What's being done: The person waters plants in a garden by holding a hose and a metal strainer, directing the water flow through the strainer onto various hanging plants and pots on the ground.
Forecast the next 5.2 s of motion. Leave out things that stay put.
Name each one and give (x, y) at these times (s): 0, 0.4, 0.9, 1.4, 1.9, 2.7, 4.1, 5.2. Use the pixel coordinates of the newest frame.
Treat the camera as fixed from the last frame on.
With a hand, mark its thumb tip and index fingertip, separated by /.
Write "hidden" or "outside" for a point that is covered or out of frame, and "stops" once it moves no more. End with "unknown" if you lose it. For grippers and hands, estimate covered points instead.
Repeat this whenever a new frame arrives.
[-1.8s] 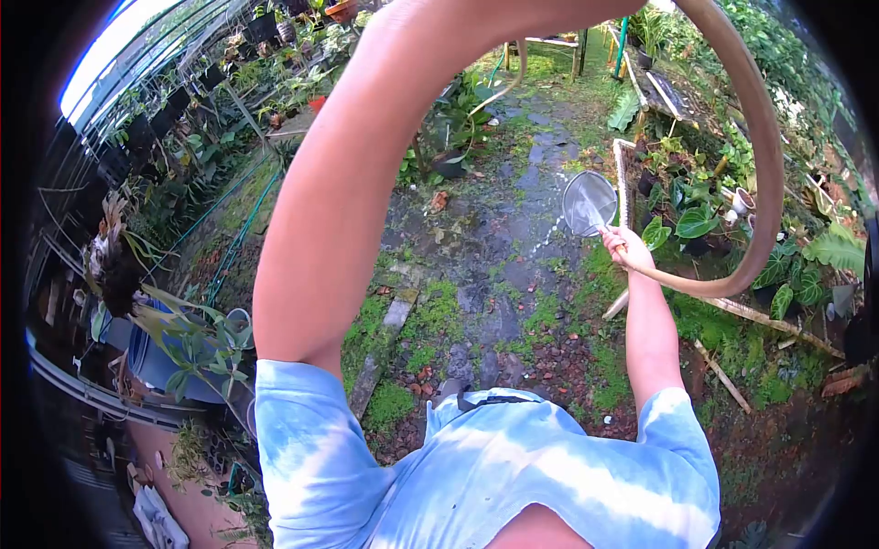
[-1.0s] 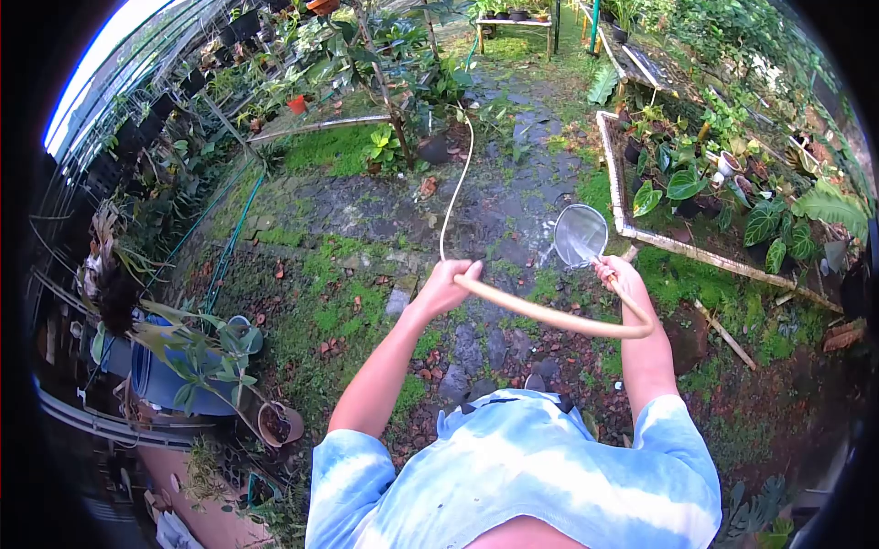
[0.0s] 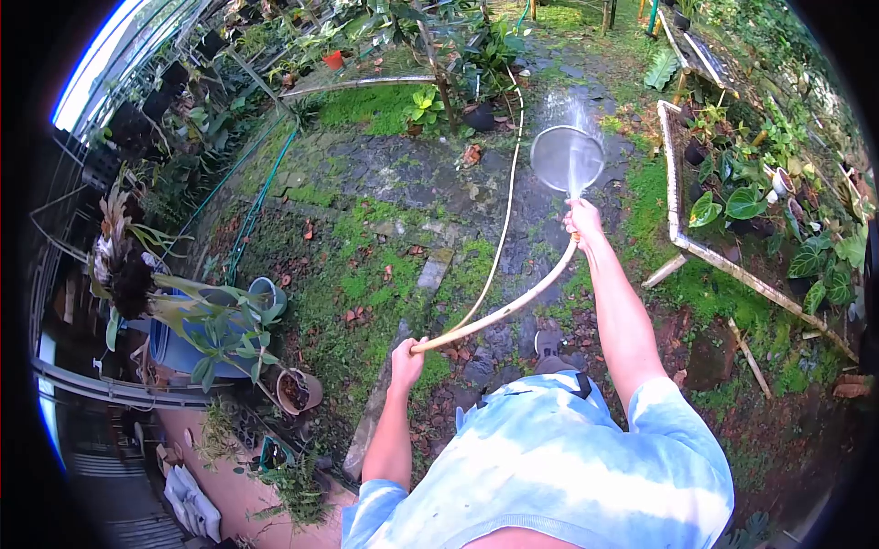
round metal mesh strainer: (567, 161) (554, 143) (522, 138) (549, 114) (549, 106) (578, 99) (531, 79) (550, 4)
beige garden hose: (505, 312) (523, 268) (506, 244) (497, 212) (512, 179) (559, 146) (524, 159) (561, 84)
left hand: (425, 341)/(417, 353) (454, 280)/(443, 297) (462, 266)/(452, 271) (460, 235)/(445, 240) (481, 191)/(474, 192) (538, 146)/(526, 152) (495, 172)/(488, 182) (551, 98)/(541, 114)
right hand: (572, 199)/(566, 202) (565, 178)/(559, 182) (534, 170)/(529, 174) (546, 147)/(542, 150) (549, 131)/(544, 134) (581, 117)/(576, 120) (542, 106)/(537, 109) (563, 33)/(558, 35)

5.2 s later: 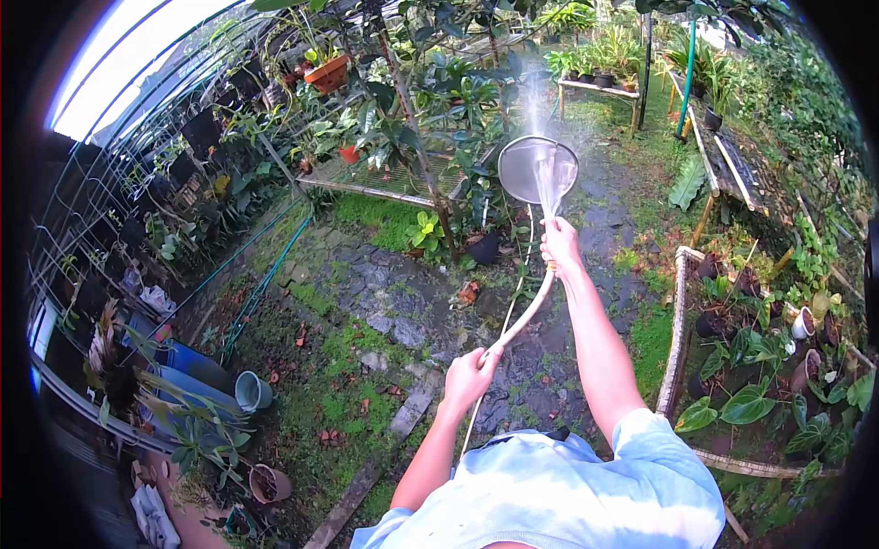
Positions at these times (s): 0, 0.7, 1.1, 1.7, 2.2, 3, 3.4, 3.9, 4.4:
round metal mesh strainer: (537, 170) (543, 105) (566, 102) (486, 111) (481, 113) (469, 136) (519, 216) (510, 232) (518, 219)
beige garden hose: (523, 320) (535, 273) (540, 268) (499, 289) (487, 285) (491, 297) (490, 338) (498, 356) (512, 341)
left hand: (498, 352)/(485, 367) (510, 312)/(495, 332) (513, 312)/(498, 333) (475, 327)/(465, 346) (463, 326)/(453, 346) (465, 336)/(454, 356) (461, 368)/(450, 383) (470, 387)/(459, 400) (488, 375)/(479, 384)
right hand: (549, 220)/(543, 224) (555, 165)/(551, 165) (568, 162)/(564, 163) (512, 165)/(506, 170) (499, 165)/(496, 170) (496, 183)/(492, 189) (521, 253)/(516, 256) (520, 271)/(514, 275) (527, 259)/(521, 263)

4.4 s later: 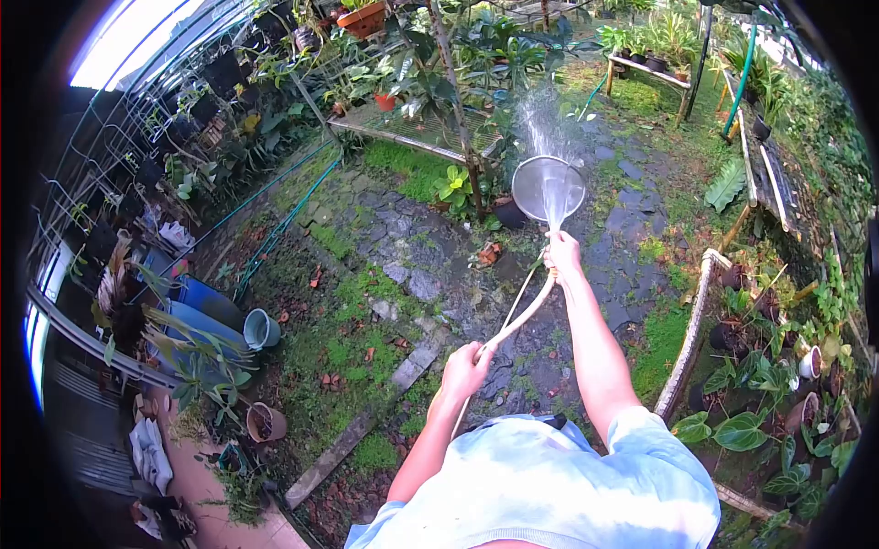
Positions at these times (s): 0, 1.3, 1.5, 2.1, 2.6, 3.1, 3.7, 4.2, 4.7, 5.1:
round metal mesh strainer: (548, 189) (527, 207) (515, 215) (459, 240) (454, 251) (460, 264) (396, 305) (338, 342) (315, 394) (325, 451)
beige garden hose: (523, 316) (492, 315) (474, 322) (404, 371) (384, 380) (401, 402) (340, 412) (311, 442) (310, 478) (304, 501)
left hand: (492, 348)/(482, 355) (457, 336)/(448, 339) (434, 345)/(427, 350) (349, 404)/(350, 409) (328, 415)/(328, 419) (343, 436)/(342, 437) (299, 430)/(296, 434) (286, 454)/(285, 457) (294, 481)/(287, 484) (287, 499)/(279, 499)
right hand: (552, 232)/(545, 236) (533, 241)/(528, 244) (517, 249)/(512, 252) (474, 272)/(468, 275) (461, 284)/(455, 286) (471, 301)/(466, 301) (399, 339)/(398, 336) (343, 382)/(344, 379) (327, 432)/(324, 429) (330, 476)/(328, 470)

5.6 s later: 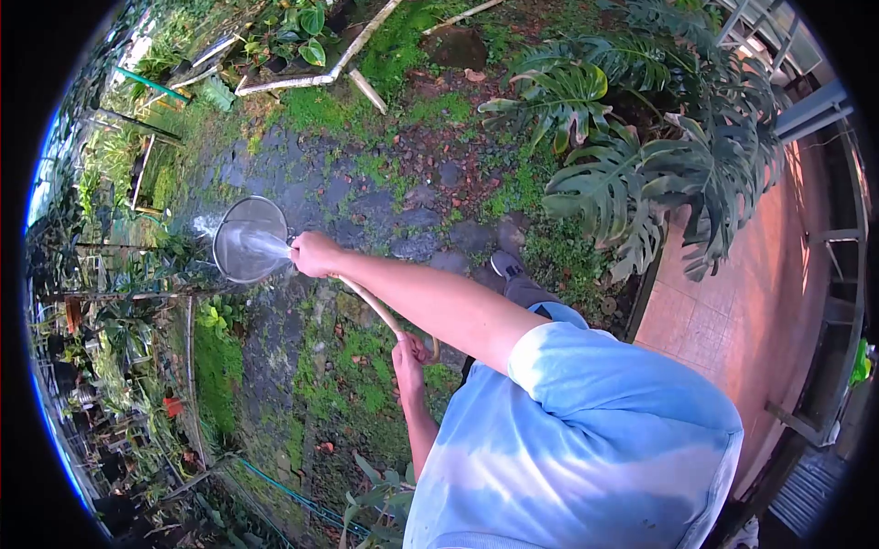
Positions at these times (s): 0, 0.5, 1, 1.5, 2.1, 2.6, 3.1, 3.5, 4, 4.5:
round metal mesh strainer: (251, 240) (295, 240) (368, 256) (554, 173) (730, 133) (732, 127) (725, 139) (752, 124) (748, 121) (738, 135)
beige garden hose: (375, 305) (419, 325) (529, 317) (613, 314) (701, 265) (709, 247) (699, 252) (715, 222) (712, 201) (700, 217)
left hand: (396, 332)/(418, 347) (444, 351)/(468, 355) (561, 346)/(578, 364) (627, 355)/(615, 381) (712, 307)/(681, 325) (717, 284)/(690, 302) (698, 289)/(672, 308) (720, 258)/(690, 276) (721, 232)/(691, 252) (708, 248)/(675, 270)
right hand: (292, 254)/(298, 263) (335, 264)/(338, 268) (426, 267)/(430, 280) (575, 218)/(569, 227) (716, 175)/(708, 174) (721, 166)/(713, 166) (715, 179)/(706, 179) (733, 151)/(728, 156) (730, 144)/(723, 141) (721, 160)/(711, 156)

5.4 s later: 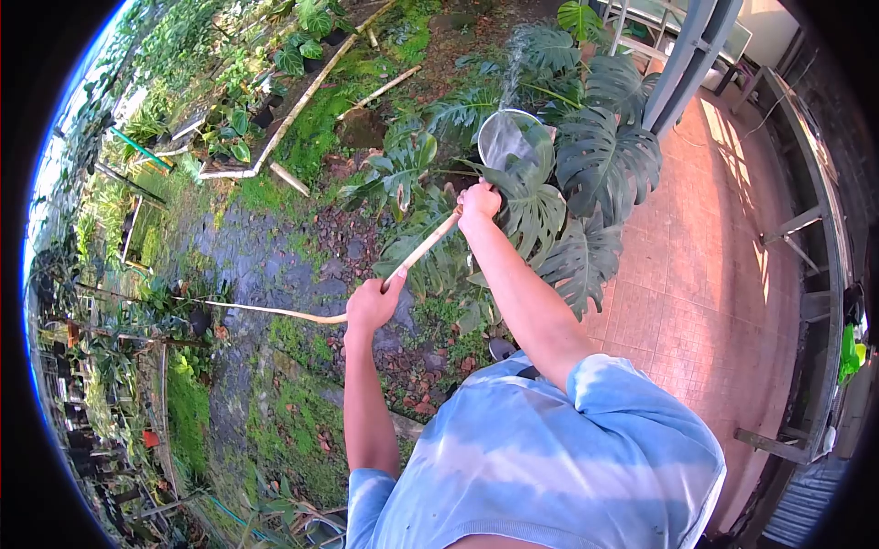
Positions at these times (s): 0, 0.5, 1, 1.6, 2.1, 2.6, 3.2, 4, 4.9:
round metal mesh strainer: (514, 143) (512, 140) (492, 154) (437, 126) (472, 98) (505, 173) (514, 183) (472, 245) (459, 183)
beige garden hose: (429, 243) (427, 239) (411, 262) (373, 269) (389, 237) (431, 270) (431, 284) (384, 346) (392, 298)
left hand: (402, 273)/(386, 297) (400, 269)/(384, 292) (386, 294)/(375, 317) (350, 316)/(343, 339) (362, 284)/(354, 307) (407, 299)/(389, 321) (403, 315)/(389, 335) (358, 379)/(346, 394) (368, 339)/(360, 356)
right hand: (487, 177)/(478, 176) (486, 175)/(476, 172) (467, 194)/(460, 191) (418, 175)/(413, 175) (449, 133)/(440, 143) (488, 197)/(479, 205) (491, 212)/(483, 219) (443, 278)/(435, 281) (446, 209)/(438, 215)

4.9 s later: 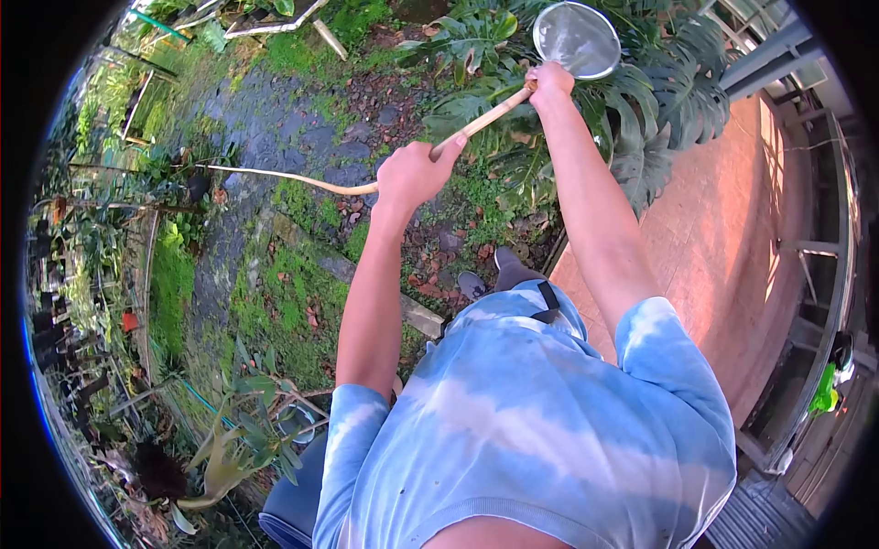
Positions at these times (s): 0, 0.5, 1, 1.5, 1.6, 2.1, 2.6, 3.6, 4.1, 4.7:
round metal mesh strainer: (575, 41) (606, 16) (633, 41) (470, 12) (398, 34) (230, 253) (213, 310) (271, 343) (320, 409) (359, 415)
beige garden hose: (485, 119) (531, 76) (546, 77) (443, 116) (405, 144) (303, 276) (284, 303) (323, 333) (377, 391) (402, 394)
left hand: (463, 143)/(434, 172) (514, 87)/(480, 113) (529, 84)/(493, 105) (427, 143)/(415, 180) (392, 172)/(389, 207) (313, 311)/(340, 316) (298, 324)/(320, 325) (328, 350)/(350, 351) (393, 387)/(406, 384) (406, 385)/(417, 378)
right hand: (554, 60)/(545, 62) (586, 33)/(579, 37) (607, 53)/(600, 55) (464, 44)/(457, 49) (407, 63)/(401, 70) (257, 251)/(260, 255) (237, 298)/(240, 300) (291, 331)/(292, 330) (339, 400)/(346, 398) (381, 408)/(382, 404)

